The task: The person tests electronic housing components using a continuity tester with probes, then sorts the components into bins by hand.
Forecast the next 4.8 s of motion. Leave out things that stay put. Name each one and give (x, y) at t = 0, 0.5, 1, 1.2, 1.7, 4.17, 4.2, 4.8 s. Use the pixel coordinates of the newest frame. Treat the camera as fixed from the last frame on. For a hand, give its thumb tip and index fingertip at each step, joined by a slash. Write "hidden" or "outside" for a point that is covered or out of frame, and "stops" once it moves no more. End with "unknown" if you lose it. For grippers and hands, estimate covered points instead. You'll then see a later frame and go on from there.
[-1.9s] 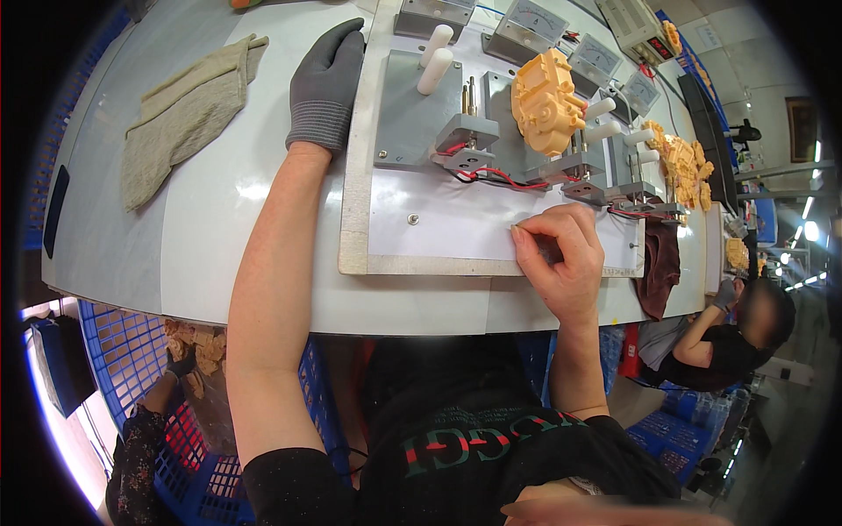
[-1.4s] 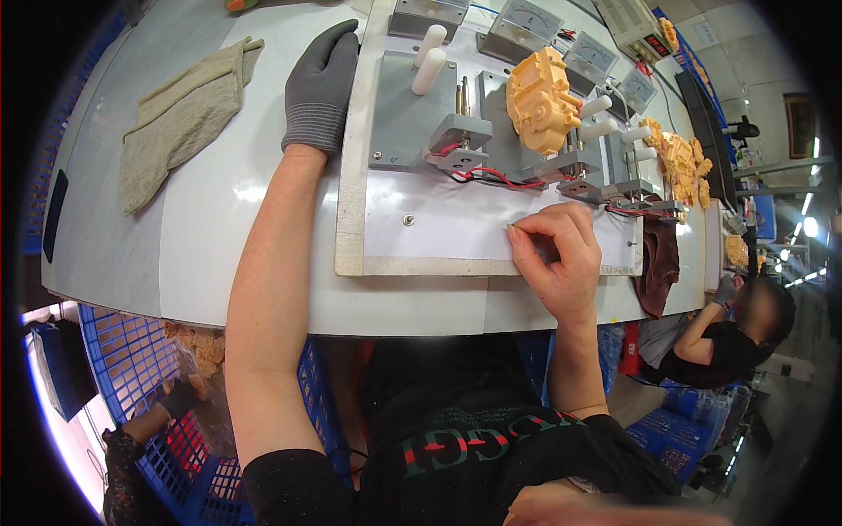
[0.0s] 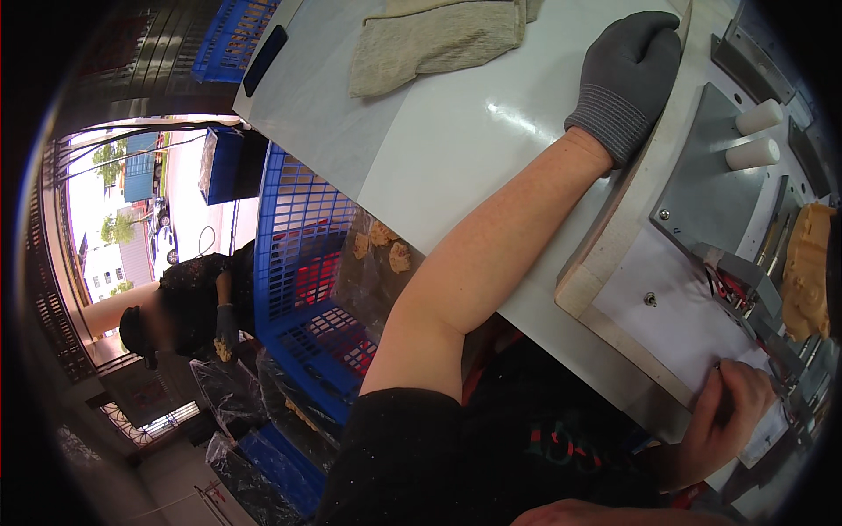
left hand: (668, 40)/(667, 29) (670, 43)/(654, 16) (668, 38)/(664, 21) stops

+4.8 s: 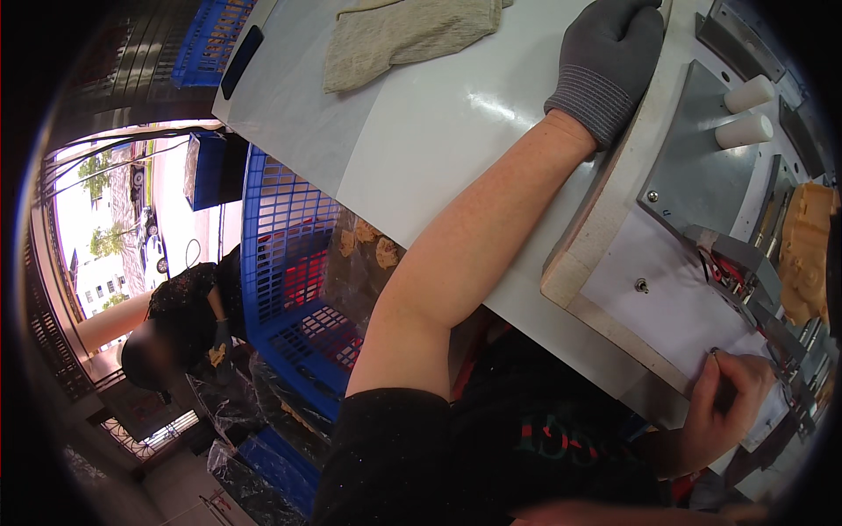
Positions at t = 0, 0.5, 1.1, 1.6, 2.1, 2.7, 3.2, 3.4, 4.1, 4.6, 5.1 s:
right hand: (707, 363)/(720, 360) (710, 359)/(722, 357) (744, 326)/(749, 321) (755, 318)/(760, 312) (758, 318)/(764, 313) (757, 319)/(763, 316) (730, 335)/(737, 339) (723, 339)/(730, 343) (725, 340)/(732, 343) (704, 339)/(713, 348) (698, 332)/(707, 343)

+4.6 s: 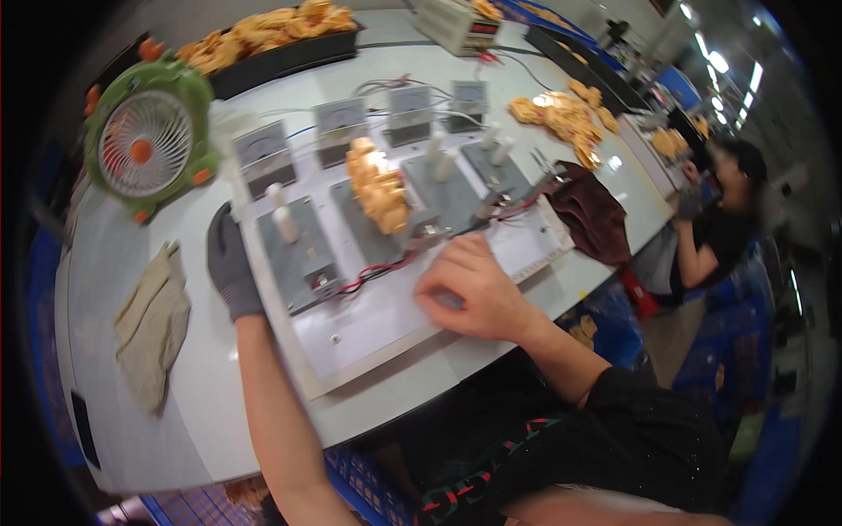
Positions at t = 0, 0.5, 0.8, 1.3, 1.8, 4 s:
left hand: (225, 219)/(227, 207) (209, 223)/(214, 212) (208, 226)/(211, 214) (206, 225)/(210, 212) (206, 224)/(211, 210) (213, 229)/(211, 215)
right hand: (424, 300)/(431, 294) (411, 305)/(419, 301) (407, 305)/(416, 300) (405, 304)/(414, 299) (408, 303)/(416, 300) (402, 301)/(411, 294)

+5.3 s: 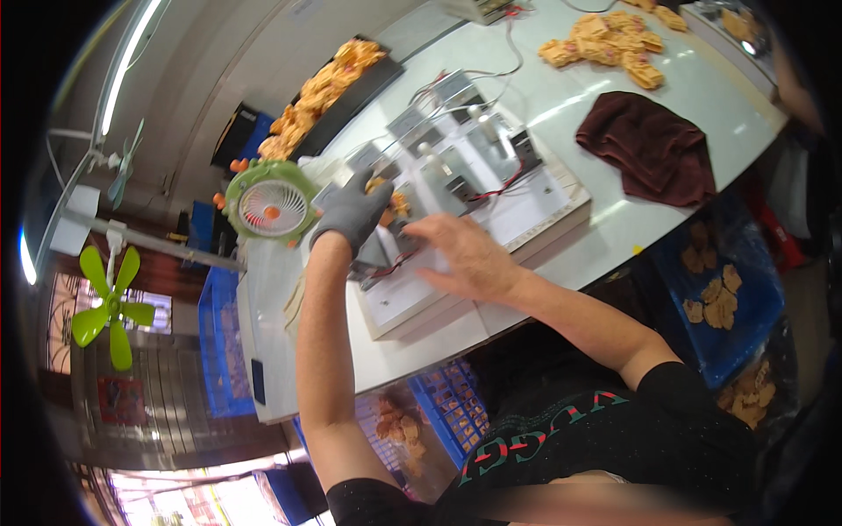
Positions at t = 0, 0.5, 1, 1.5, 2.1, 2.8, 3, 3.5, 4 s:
yellow plastic gearbox housing: (388, 199) (361, 197) (581, 254) hidden hidden hidden hidden hidden hidden
yellow plastic gearbox housing: (642, 72) (642, 72) (642, 72) (642, 72) (638, 68) (533, 295) (450, 323) (325, 204) (376, 189)
left hand: (388, 190)/(367, 177) (363, 179)/(338, 152) (582, 284)/(562, 210) (586, 286)/(591, 254) (591, 285)/(591, 262) (495, 318)/(496, 258) (415, 351)/(400, 292) (325, 217)/(298, 195) (384, 204)/(370, 176)
right hand: (422, 272)/(410, 229) (412, 279)/(401, 246) (575, 279)/(552, 246) (749, 348)/(760, 337) (634, 84)/(644, 63) (570, 314)/(538, 272) (496, 340)/(439, 272) (420, 257)/(417, 224) (420, 271)/(419, 239)

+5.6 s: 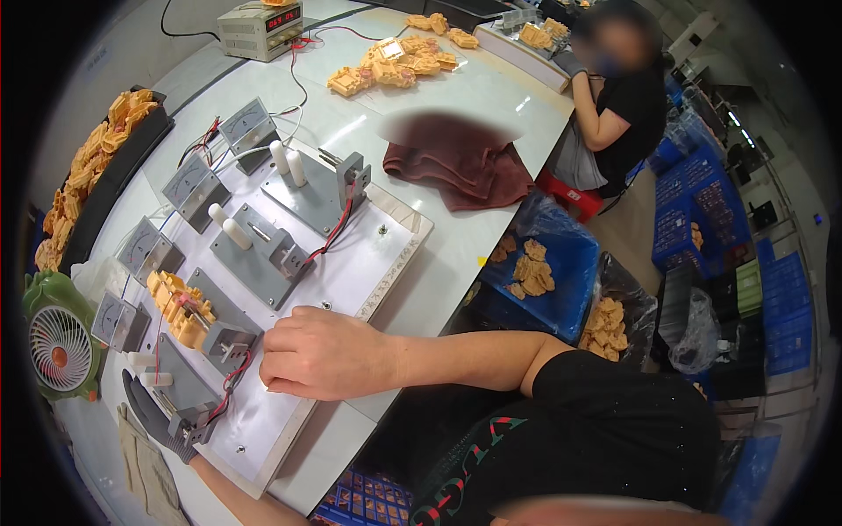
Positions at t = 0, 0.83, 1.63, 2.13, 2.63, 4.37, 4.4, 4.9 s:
left hand: (149, 387)/(130, 373) (139, 386)/(128, 368) (146, 389)/(134, 378) (152, 366)/(146, 354) (148, 361)/(142, 348) (170, 383)/(153, 369) (173, 385)/(158, 371) (153, 390)/(139, 377)
right hand: (275, 388)/(281, 380) (281, 389)/(282, 379) (336, 387)/(318, 378) (349, 347)/(331, 339) (346, 340)/(330, 336) (333, 390)/(318, 378) (331, 390)/(319, 378) (299, 393)/(298, 378)

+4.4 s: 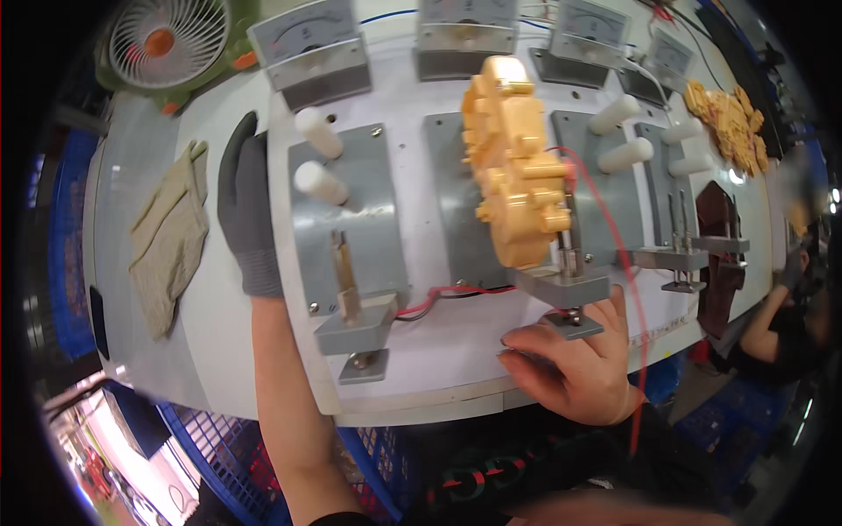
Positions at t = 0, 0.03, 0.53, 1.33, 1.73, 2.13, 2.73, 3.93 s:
left hand: (283, 164)/(274, 132) (286, 170)/(280, 139) (246, 149)/(240, 123) (246, 127)/(250, 105) (248, 128)/(251, 105) (251, 130)/(253, 107) (265, 136)/(261, 110) (260, 136)/(260, 110)
right hand: (503, 357)/(515, 345) (502, 357)/(517, 346) (472, 335)/(494, 324) (478, 322)/(497, 317) stops

